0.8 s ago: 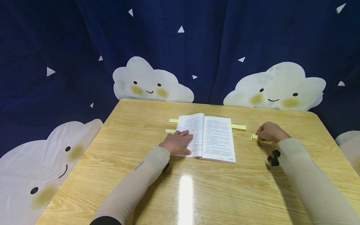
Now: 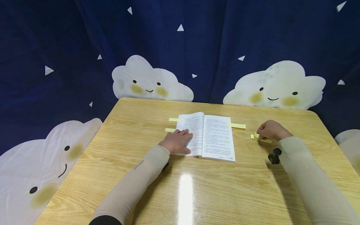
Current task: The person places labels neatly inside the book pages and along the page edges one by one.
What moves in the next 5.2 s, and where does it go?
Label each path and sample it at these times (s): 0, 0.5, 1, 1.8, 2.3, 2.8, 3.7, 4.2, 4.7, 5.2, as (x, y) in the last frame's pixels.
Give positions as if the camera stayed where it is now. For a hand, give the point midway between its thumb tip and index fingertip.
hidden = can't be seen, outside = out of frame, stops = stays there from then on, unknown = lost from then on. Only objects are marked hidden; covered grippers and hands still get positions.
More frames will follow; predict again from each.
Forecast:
yellow sticky label: (259, 136) (258, 136) (256, 136) (257, 135) (257, 135) (258, 134) (256, 132) (243, 136) (236, 138) (235, 137)
right hand: (260, 135) (259, 134) (260, 137) (260, 136) (262, 136) (260, 137) (256, 134) (241, 136) (234, 137) (234, 138)

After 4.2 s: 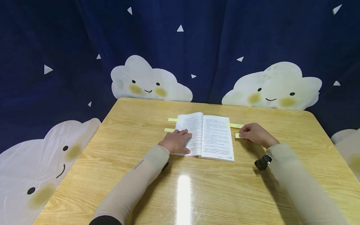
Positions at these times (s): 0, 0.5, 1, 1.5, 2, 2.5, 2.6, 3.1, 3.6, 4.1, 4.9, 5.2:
yellow sticky label: (241, 136) (234, 137) (234, 137) (234, 138) (236, 139) stops
right hand: (240, 136) (233, 137) (233, 137) (235, 137) (234, 140) (236, 139) (236, 139) (235, 142) (253, 134) (263, 132) (261, 137) (261, 136)

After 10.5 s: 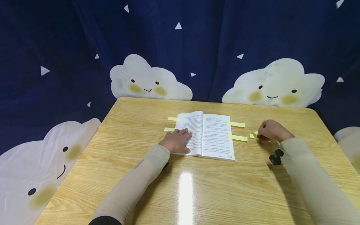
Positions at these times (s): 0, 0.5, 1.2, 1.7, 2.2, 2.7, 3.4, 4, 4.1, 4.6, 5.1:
yellow sticky label: (259, 133) (259, 132) (259, 131) (259, 129) (241, 141) (236, 148) (235, 150) (234, 150) (234, 150) (237, 151) (238, 151)
right hand: (262, 133) (262, 133) (263, 131) (262, 129) (241, 139) (234, 147) (236, 150) (236, 149) (236, 148) (236, 152) (239, 150)

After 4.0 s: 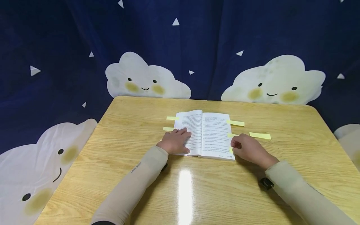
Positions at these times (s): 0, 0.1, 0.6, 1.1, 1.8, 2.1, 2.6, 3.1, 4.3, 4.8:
yellow sticky label: (235, 151) (235, 150) (237, 152) (238, 152) (244, 151) stops
right hand: (236, 149) (236, 147) (237, 152) (239, 150) (237, 147) (227, 146) (207, 135) (199, 134) stops

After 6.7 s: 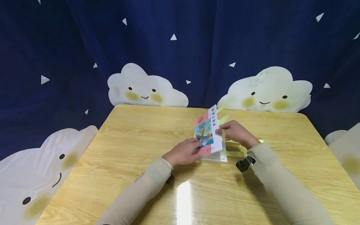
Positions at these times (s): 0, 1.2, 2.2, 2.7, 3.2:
paperback book with pink cover: (210, 135) (202, 137) stops
left hand: (204, 151) (190, 156) (198, 148) stops
right hand: (217, 132) (218, 146) (219, 147) (215, 150) (214, 154)

